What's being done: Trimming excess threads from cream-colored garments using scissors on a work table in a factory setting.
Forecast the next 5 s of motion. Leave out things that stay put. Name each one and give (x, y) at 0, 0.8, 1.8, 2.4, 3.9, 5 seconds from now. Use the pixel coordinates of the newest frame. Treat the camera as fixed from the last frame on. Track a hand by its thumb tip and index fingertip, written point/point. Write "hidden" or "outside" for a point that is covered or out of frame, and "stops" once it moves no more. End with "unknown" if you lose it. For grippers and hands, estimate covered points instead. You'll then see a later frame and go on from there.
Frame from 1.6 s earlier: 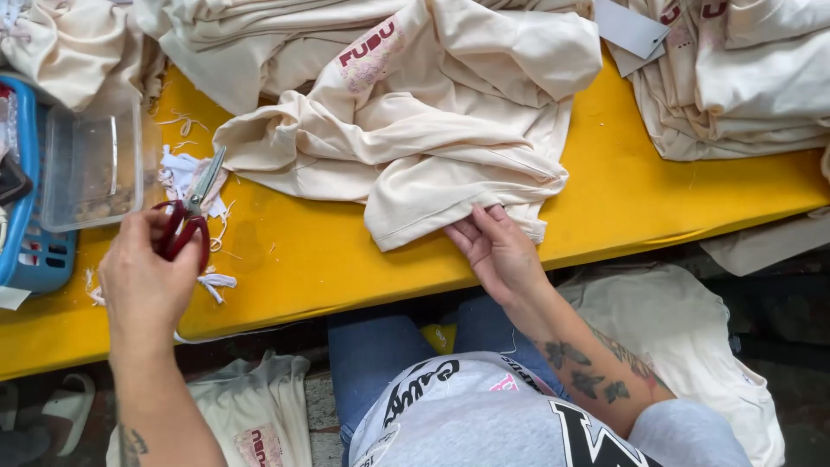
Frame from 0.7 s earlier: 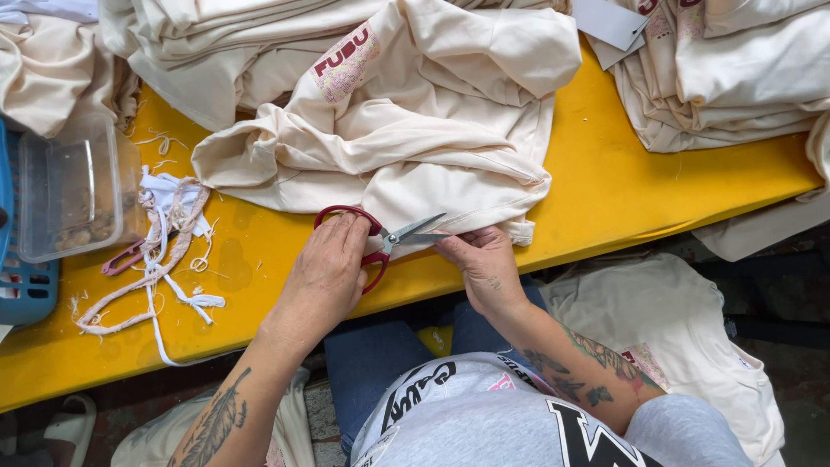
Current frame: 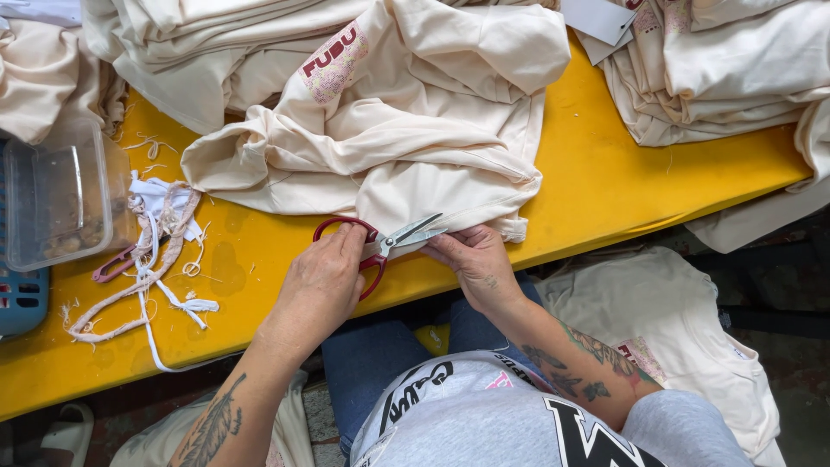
red-handled scissors: (381, 246) (374, 244) (367, 222) (413, 242) (420, 218) (411, 219)
left hand: (350, 269)/(363, 233) (346, 266)/(359, 236) (342, 257)/(354, 212) (405, 271)/(404, 233) (404, 252)/(404, 208) (396, 253)/(393, 217)
right hand: (426, 237)/(426, 220) (437, 228)/(439, 213) (430, 230)/(431, 217) (515, 167)/(517, 136) (489, 172)/(484, 169) (476, 179)/(482, 176)

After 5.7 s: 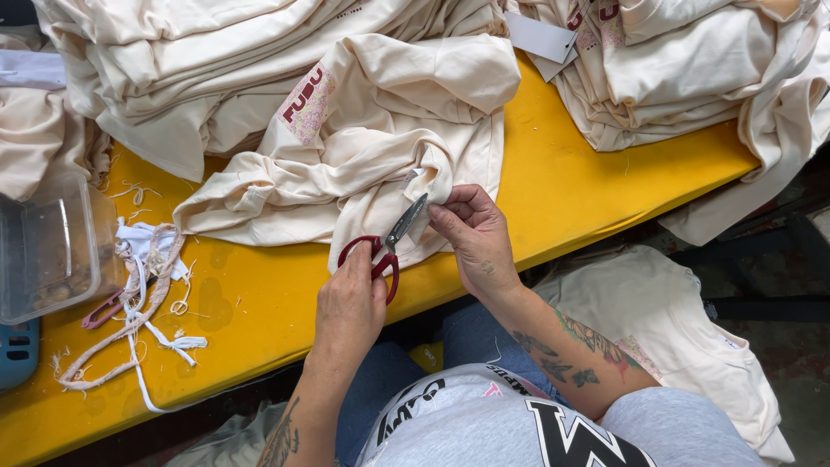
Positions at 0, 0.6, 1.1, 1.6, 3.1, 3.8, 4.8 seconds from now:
cream FUBU T-shirt: (372, 152) (382, 155) (406, 160) (413, 129) (425, 142) (465, 124) (449, 105)
red-handled scissors: (388, 244) (219, 250) hidden hidden hidden (154, 300) (154, 300)
left hand: (374, 279)/(371, 245) (240, 254)/(227, 225) (286, 257)/(262, 215) (305, 154)/(300, 137) (311, 151)/(301, 135) (316, 130)/(308, 119) (372, 160)/(353, 141)
right hand: (434, 208)/(443, 196) (503, 174)/(495, 168) (595, 121)/(586, 128) (439, 20)/(443, 24) (479, 7)/(466, 15) outside (372, 108)/(377, 115)

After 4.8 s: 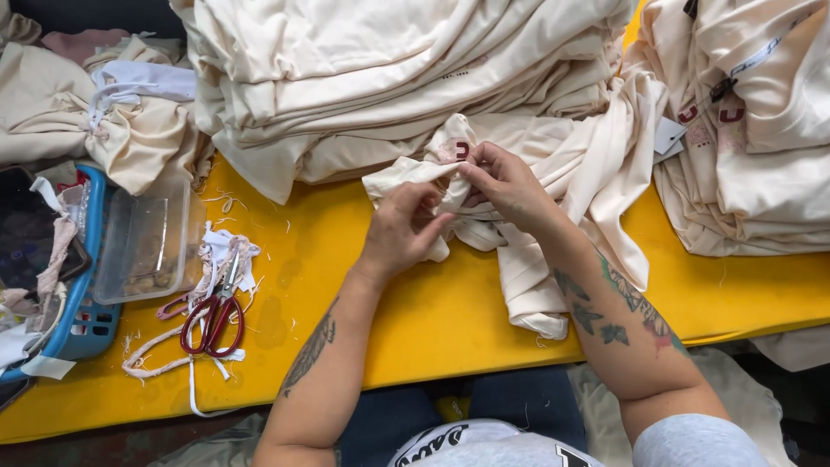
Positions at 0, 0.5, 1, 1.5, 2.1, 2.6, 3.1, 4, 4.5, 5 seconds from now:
cream FUBU T-shirt: (538, 175) (536, 176) (530, 190) (530, 185) (536, 193) (550, 195) (551, 195) (543, 192) (538, 200) (540, 247)
red-handled scissors: (222, 300) (222, 300) (222, 300) (222, 302) (330, 261) (387, 230) (395, 223) (331, 242) (300, 262) (273, 279)
tangle of white and pink fabric strips: (207, 305) (207, 305) (207, 305) (207, 305) (246, 312) (292, 292) (294, 292) (318, 263) (282, 301) (282, 301)
left hand: (452, 216)/(439, 195) (424, 196)/(418, 182) (368, 205)/(366, 202) (228, 339)/(201, 332) (324, 302)/(311, 276) (364, 254)/(367, 230) (374, 245)/(375, 227) (327, 274)/(316, 247) (312, 266)/(301, 248) (410, 216)/(408, 204)
right hand: (462, 166)/(464, 171) (473, 154)/(472, 160) (469, 160)/(471, 166) (465, 169)/(471, 168) (455, 189)/(462, 184) (460, 186)/(464, 181) (459, 186)/(463, 181) (469, 178)/(468, 173) (465, 176)/(462, 163) (513, 272)/(499, 261)

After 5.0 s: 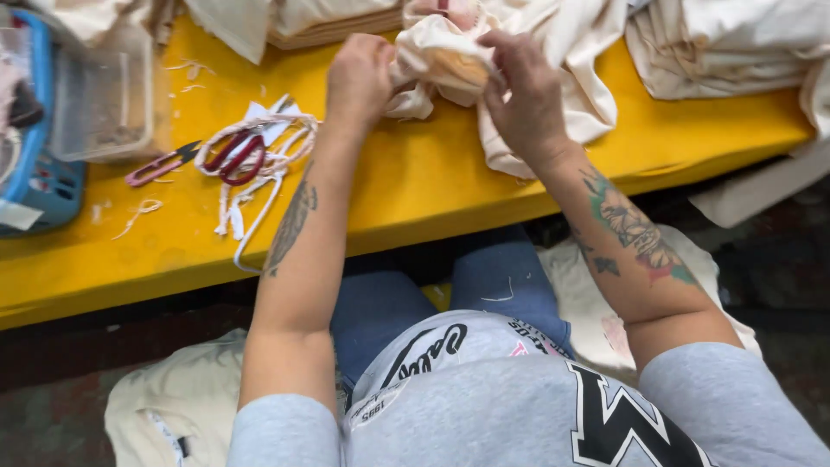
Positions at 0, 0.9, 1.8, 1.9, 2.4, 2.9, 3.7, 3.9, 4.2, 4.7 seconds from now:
cream FUBU T-shirt: (519, 65) (502, 61) (497, 45) (499, 44) (507, 40) (511, 44) (486, 43) (491, 40) (499, 42) (498, 53)
red-handled scissors: (249, 140) (249, 140) (249, 140) (249, 140) (249, 140) (249, 140) (250, 136) (250, 135) (216, 99) (338, 104)
tangle of white and pink fabric strips: (259, 162) (259, 162) (259, 162) (259, 162) (259, 162) (259, 162) (259, 162) (266, 156) (262, 143) (266, 127)
left hand: (391, 58)/(388, 48) (419, 145)/(418, 125) (419, 151)/(413, 124) (423, 151)/(412, 124) (393, 112)/(394, 96) (363, 92)/(370, 76) (297, 88)/(287, 59) (249, 158)/(234, 140) (220, 125)/(211, 109) (336, 137)/(321, 96)
right hand: (495, 80)/(484, 48) (526, 110)/(533, 121) (488, 109)/(483, 101) (493, 107)/(488, 97) (460, 108)/(474, 89) (488, 78)/(475, 84) (413, 96)/(415, 92) (415, 67)/(414, 77) (438, 45)/(434, 49) (416, 70)/(413, 71)

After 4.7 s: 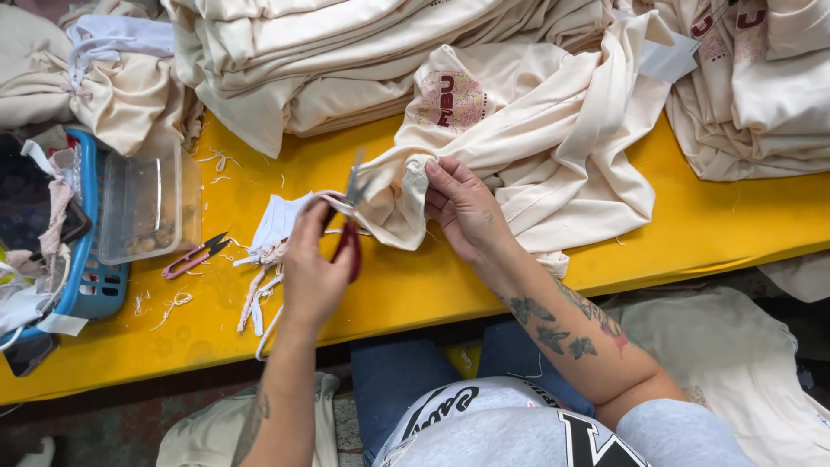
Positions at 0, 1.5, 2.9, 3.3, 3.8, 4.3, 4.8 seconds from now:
cream FUBU T-shirt: (519, 143) (504, 192) (420, 168) (421, 171) (422, 178) (421, 168) (389, 190)
red-handled scissors: (349, 214) (227, 223) stops
tangle of white and pink fabric strips: (275, 253) (252, 263) stops
left hand: (350, 238)/(333, 203) (378, 218)/(370, 193) (449, 214)/(456, 178) (452, 226)/(459, 206) (458, 244)/(462, 209) (396, 211)/(428, 226) (309, 229)/(287, 194)
right hand: (431, 166)/(428, 164) (537, 71)/(558, 38) outside outside outside (455, 256)/(458, 212) (457, 230)/(459, 201)

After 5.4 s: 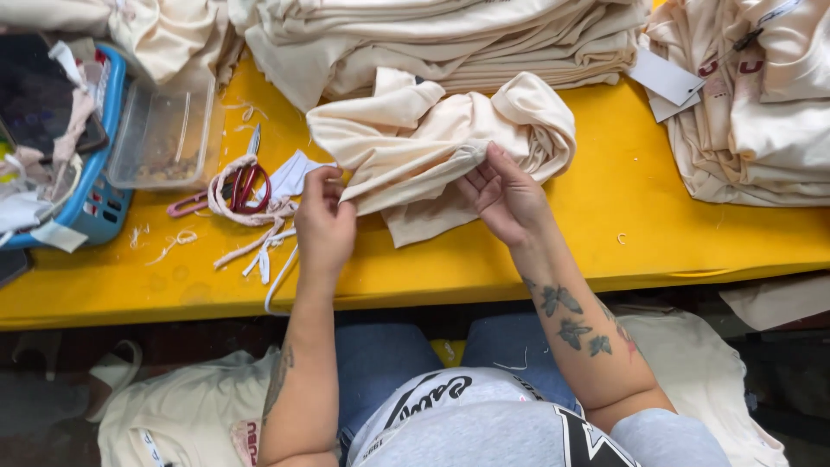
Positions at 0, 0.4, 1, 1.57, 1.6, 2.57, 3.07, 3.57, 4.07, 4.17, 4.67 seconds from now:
cream FUBU T-shirt: (441, 153) (445, 151) (453, 154) (455, 151) (454, 151) (447, 148) (447, 154) (641, 144) (471, 148) stops
red-handled scissors: (248, 169) (248, 169) (248, 170) (210, 152) (226, 159) (353, 196) (252, 173) stops
tangle of white and pink fabric strips: (270, 210) (270, 210) (270, 210) (282, 206) (284, 205) (286, 202) (277, 225) stops
left hand: (353, 202)/(343, 173) (308, 150)/(310, 137) (270, 209)/(250, 191) (269, 173)/(255, 155) (280, 179)/(268, 161) (335, 234)/(333, 202) (371, 227)/(352, 182) (358, 150)/(369, 131) (336, 169)/(326, 112) (307, 241)/(315, 193) (305, 211)/(301, 201)
right hand: (489, 146)/(485, 148) (478, 129)/(473, 111) (434, 163)/(436, 132) (421, 171)/(425, 136) (420, 172)/(424, 136) (412, 171)/(414, 139) (473, 153)/(471, 127) unknown

